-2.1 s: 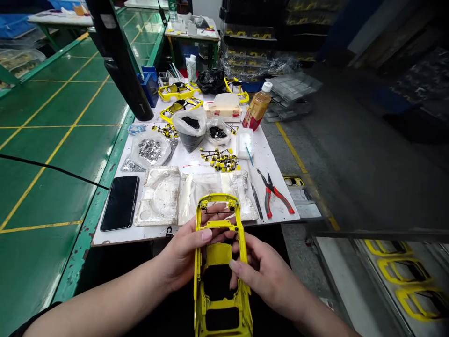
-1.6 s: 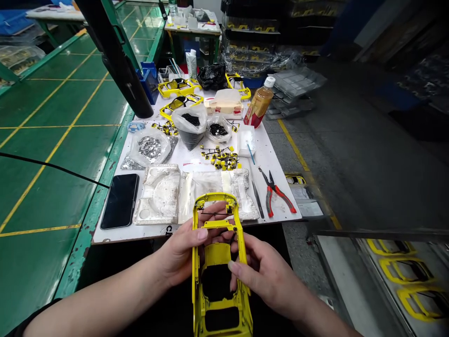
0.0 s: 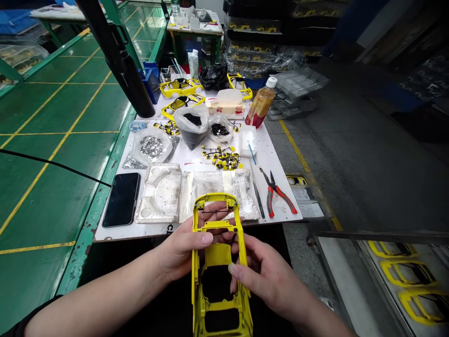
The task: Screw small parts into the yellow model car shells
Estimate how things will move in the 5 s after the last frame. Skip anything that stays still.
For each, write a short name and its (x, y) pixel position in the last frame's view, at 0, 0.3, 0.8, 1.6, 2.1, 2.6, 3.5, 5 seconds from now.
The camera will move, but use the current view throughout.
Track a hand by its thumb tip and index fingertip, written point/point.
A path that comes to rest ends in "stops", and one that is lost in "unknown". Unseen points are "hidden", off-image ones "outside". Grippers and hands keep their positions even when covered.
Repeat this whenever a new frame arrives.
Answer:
yellow model car shell: (220, 264) (218, 265) (211, 261) (199, 251) (201, 252) stops
left hand: (212, 240)/(227, 206) (203, 248)/(227, 207) (192, 238)/(220, 205) (191, 235)/(212, 209) (194, 238)/(212, 210) stops
right hand: (226, 268)/(219, 245) (226, 266)/(217, 243) (221, 258)/(213, 251) (189, 129)/(196, 126) (192, 122)/(199, 120) unknown

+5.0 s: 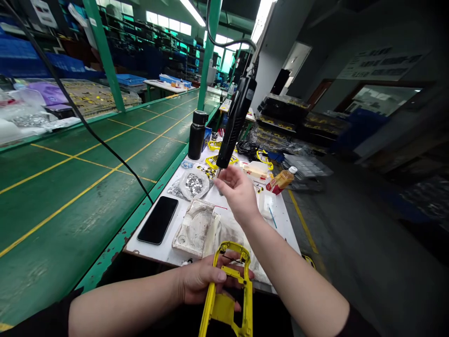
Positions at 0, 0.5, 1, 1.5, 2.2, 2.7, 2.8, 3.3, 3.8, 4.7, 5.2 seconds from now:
yellow model car shell: (227, 300) (227, 300) (227, 312) stops
black electric screwdriver: (236, 122) (251, 153) (304, 233) (296, 236) (294, 237) (291, 236) (290, 236) (286, 236) (281, 240) (295, 236) (296, 232)
right hand: (213, 176)/(223, 164) (243, 145)/(239, 138) (321, 224)/(295, 214) (319, 235)/(291, 219) (311, 232)/(292, 220) (306, 234)/(289, 220) (305, 233)/(289, 220) (297, 235)/(284, 220) (288, 242)/(286, 237) (283, 233)/(283, 231) (284, 230)/(280, 228)

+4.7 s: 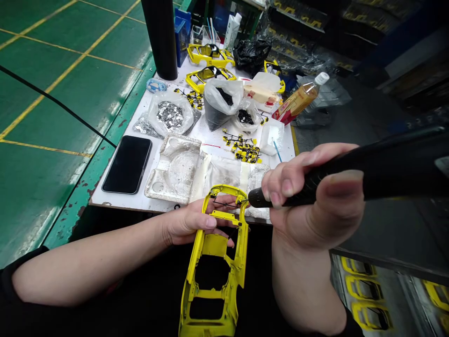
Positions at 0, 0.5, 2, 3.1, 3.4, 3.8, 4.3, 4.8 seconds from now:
yellow model car shell: (216, 256) (216, 256) (232, 251) (220, 182) stops
left hand: (215, 226)/(237, 202) (217, 225)/(237, 203) (232, 219)/(241, 199) (185, 200)/(169, 190) (191, 198)/(178, 181) (184, 194)/(182, 172) (180, 193)/(183, 173) (179, 193)/(182, 174)
right hand: (330, 169)/(315, 166) (334, 163)/(307, 160) (315, 193)/(320, 174) (229, 200)/(216, 160) (225, 202)/(212, 161) (223, 202)/(212, 162) (273, 156)/(281, 149) (272, 162)/(276, 158)

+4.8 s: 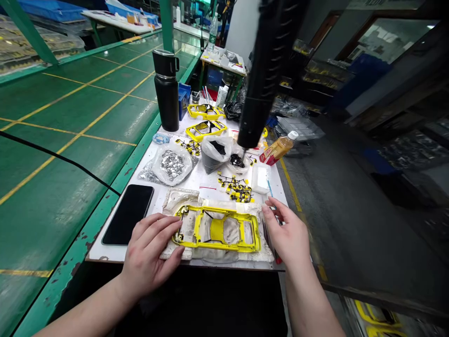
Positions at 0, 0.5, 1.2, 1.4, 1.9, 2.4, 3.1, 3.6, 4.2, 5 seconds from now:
thin blue applicator stick: (272, 198) (285, 217) (222, 235) (219, 234) (217, 234) (223, 226) (217, 218) (217, 218) (231, 220) (275, 191)
left hand: (179, 243)/(183, 225) (179, 247)/(179, 233) (174, 256)/(176, 237) (175, 256)/(176, 238) (177, 256)/(176, 239) (178, 255)/(175, 239) (179, 254)/(175, 239) (179, 254)/(175, 238) (179, 253)/(175, 238) (172, 246)/(177, 235)
right hand: (263, 206)/(267, 199) (299, 225)/(298, 217) (240, 237)/(238, 231) (237, 235)/(235, 231) (235, 233)/(233, 229) (240, 227)/(238, 223) (232, 219)/(231, 216) (233, 219)/(231, 217) (251, 222)/(251, 218) (280, 199)/(282, 195)

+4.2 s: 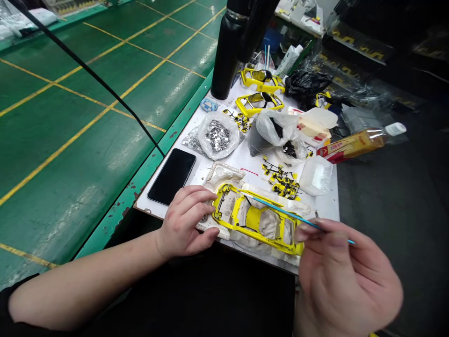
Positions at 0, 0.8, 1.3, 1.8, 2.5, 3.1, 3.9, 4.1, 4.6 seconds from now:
thin blue applicator stick: (298, 218) (339, 196) (336, 194) (332, 200) stops
dark metal tweezers: (305, 238) (305, 238) (305, 238) (305, 238) (310, 227) (332, 239) (309, 272) (298, 279) (295, 278)
left hand: (220, 230)/(217, 214) (210, 219)/(218, 211) (208, 218)/(218, 212) (217, 138)/(209, 140) (221, 140)/(213, 136) (224, 137)/(218, 132) (277, 265)/(275, 249) (278, 273)/(278, 249) (272, 267)/(287, 258)
right hand: (327, 229)/(324, 223) (348, 208)/(344, 203) (340, 205)/(332, 198) (316, 239)/(311, 242) (310, 238)/(307, 240) (337, 254)/(326, 236) (326, 283)/(316, 277) (316, 286)/(311, 280) (312, 287)/(305, 284)

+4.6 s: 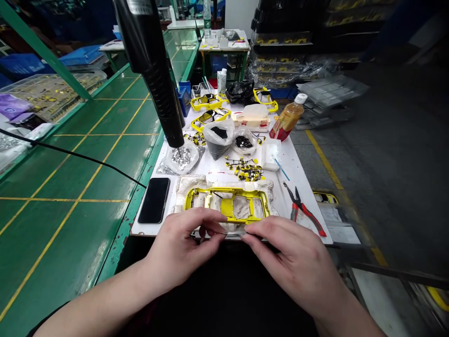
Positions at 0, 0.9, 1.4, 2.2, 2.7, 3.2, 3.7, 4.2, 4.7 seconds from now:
dark metal tweezers: (236, 234) (225, 225) (202, 217) (196, 216) (197, 217) (206, 214) (215, 207) (205, 216) (203, 219)
left hand: (220, 233)/(225, 221) (193, 227)/(202, 221) (166, 216)/(177, 212) (173, 219)/(185, 216) (174, 221)/(187, 217) (179, 224)/(187, 218) (174, 209)/(182, 201) (188, 221)/(188, 211) (186, 219)/(186, 221)
right hand: (249, 235)/(244, 236) (236, 224)/(233, 228) (209, 216)/(217, 228) (204, 218)/(211, 232) (203, 218)/(210, 231) (212, 215)/(217, 222) (221, 211)/(218, 209) (212, 219)/(208, 218) (212, 219)/(208, 219)

